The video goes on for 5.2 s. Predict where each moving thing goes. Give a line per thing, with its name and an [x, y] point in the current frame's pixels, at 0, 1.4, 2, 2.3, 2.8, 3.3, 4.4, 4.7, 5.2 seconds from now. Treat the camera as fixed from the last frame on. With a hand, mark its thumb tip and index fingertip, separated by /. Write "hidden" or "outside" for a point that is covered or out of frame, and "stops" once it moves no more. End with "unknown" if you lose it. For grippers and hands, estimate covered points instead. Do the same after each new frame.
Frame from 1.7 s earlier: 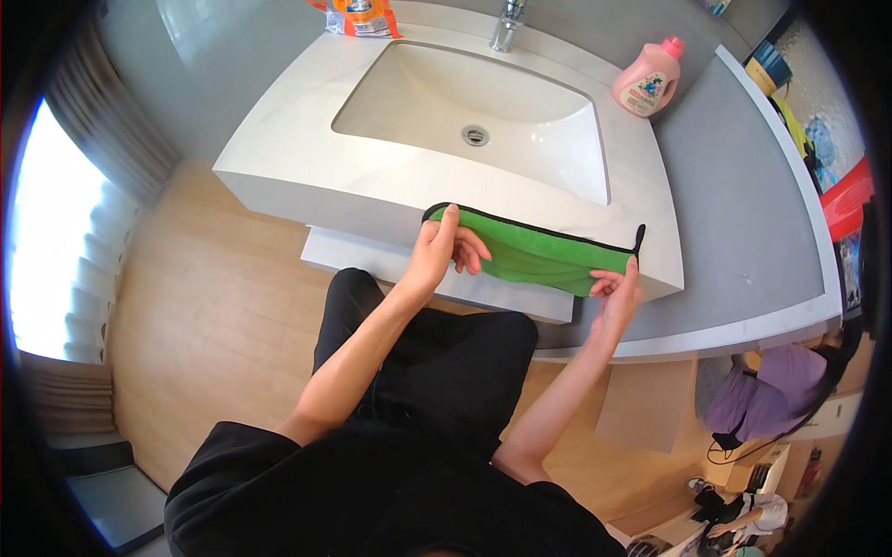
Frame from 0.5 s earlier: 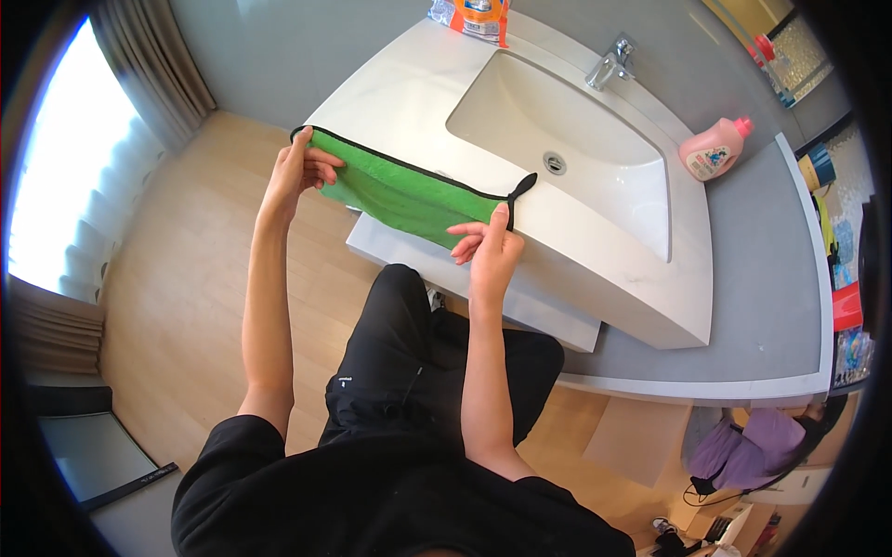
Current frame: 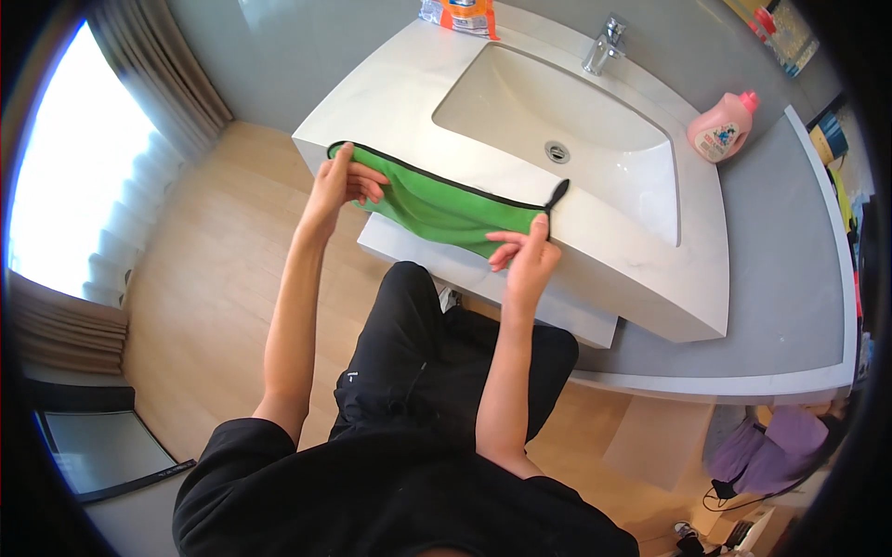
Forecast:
green cloth with black trim: [440, 206] [513, 265] [382, 186] [426, 204] [598, 294] [623, 303] [381, 185] [381, 185] [468, 228]
left hand: [349, 143]/[379, 181] [449, 178]/[476, 219] [296, 129]/[323, 161] [338, 141]/[368, 179] [551, 222]/[571, 278] [584, 240]/[599, 288] [297, 131]/[328, 160] [297, 131]/[327, 158] [379, 154]/[410, 200]
right hand: [544, 215]/[494, 244] [615, 255]/[564, 268] [481, 189]/[432, 209] [536, 212]/[483, 227] [683, 298]/[646, 305] [701, 312]/[667, 319] [478, 188]/[424, 209] [480, 189]/[434, 205] [578, 236]/[524, 247]

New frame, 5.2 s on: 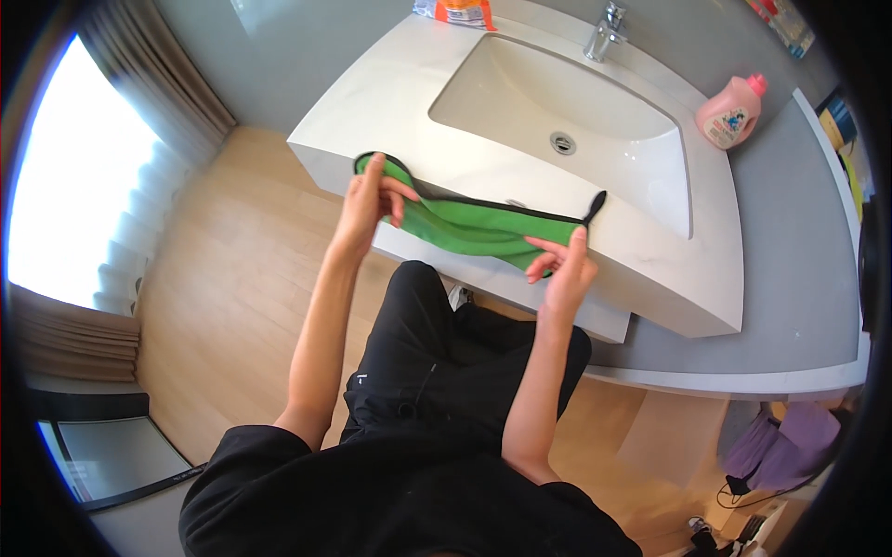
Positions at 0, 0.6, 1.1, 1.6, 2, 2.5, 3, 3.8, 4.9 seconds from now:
green cloth with black trim: [471, 226] [650, 298] [634, 313] [538, 252] [418, 214] [438, 227] [566, 277] [627, 305] [383, 210]
left hand: [377, 154]/[411, 199] [609, 241]/[619, 298] [605, 243]/[613, 296] [449, 177]/[485, 226] [335, 146]/[372, 182] [382, 151]/[411, 201] [543, 209]/[558, 271] [606, 242]/[606, 300] [323, 138]/[353, 180]
right hand: [586, 230]/[531, 244] [727, 312]/[696, 319] [716, 308]/[679, 315] [654, 264]/[606, 282] [528, 203]/[473, 229] [527, 203]/[473, 227] [637, 255]/[588, 273] [706, 301]/[671, 310] [464, 177]/[414, 206]

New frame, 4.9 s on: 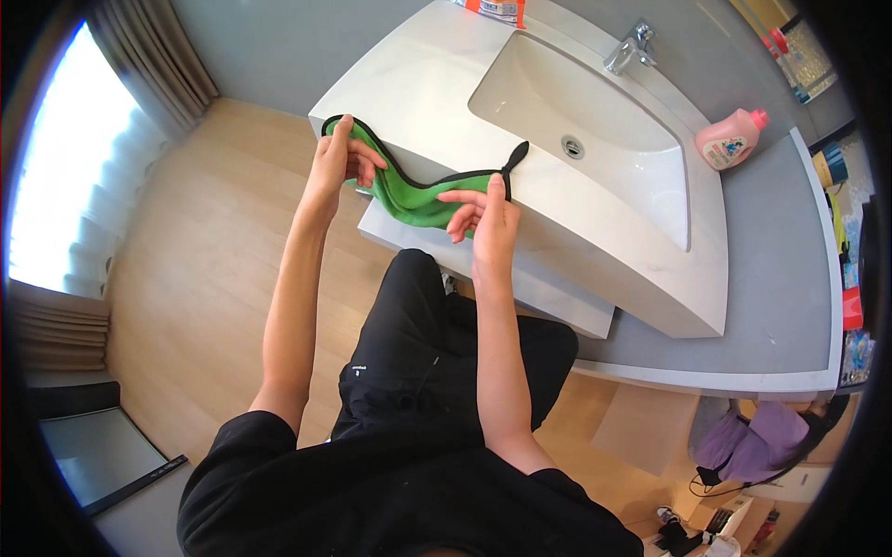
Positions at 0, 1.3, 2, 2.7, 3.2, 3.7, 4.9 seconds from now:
green cloth with black trim: [413, 201] [631, 303] [571, 277] [426, 203] [513, 248] [633, 309] [467, 218]
left hand: [350, 116]/[378, 165] [611, 243]/[606, 300] [545, 203]/[552, 261] [352, 120]/[387, 169] [481, 167]/[497, 230] [629, 255]/[623, 311] [373, 131]/[401, 179]
right hand: [503, 176]/[445, 199] [699, 310]/[672, 315] [648, 266]/[609, 284] [514, 185]/[463, 210] [591, 228]/[544, 243] [695, 306]/[668, 313] [568, 214]/[513, 238]

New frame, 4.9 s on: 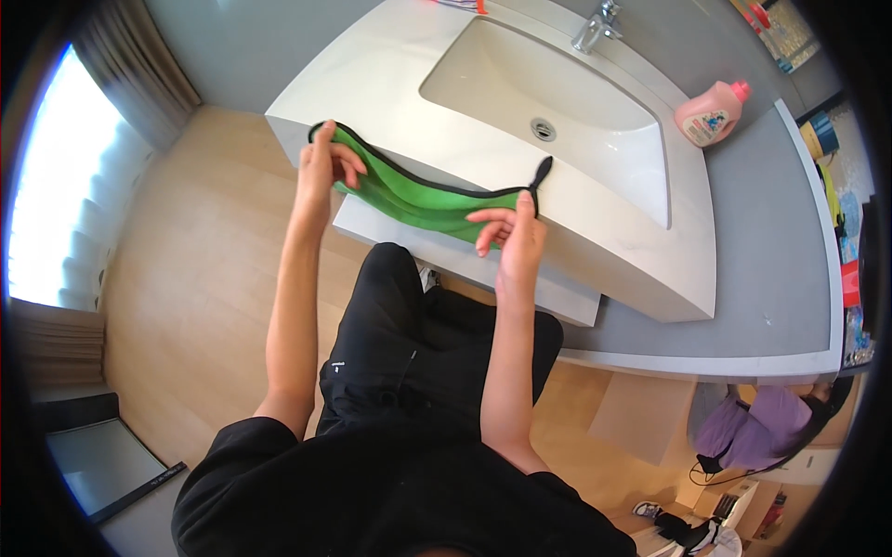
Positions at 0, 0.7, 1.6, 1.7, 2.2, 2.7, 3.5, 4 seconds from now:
green cloth with black trim: [425, 203] [421, 212] [625, 282] [626, 283] [569, 276] [404, 201] [428, 217] [602, 284]
left hand: [329, 124]/[359, 170] [371, 125]/[400, 184] [583, 223]/[586, 285] [585, 225]/[587, 285] [546, 206]/[550, 264] [319, 118]/[345, 165] [395, 133]/[419, 197] [592, 229]/[593, 287]
right hand: [530, 194]/[475, 222] [499, 180]/[449, 209] [696, 297]/[667, 307] [697, 298]/[666, 307] [649, 260]/[608, 282] [499, 178]/[451, 218] [494, 179]/[445, 208] [669, 275]/[636, 288]

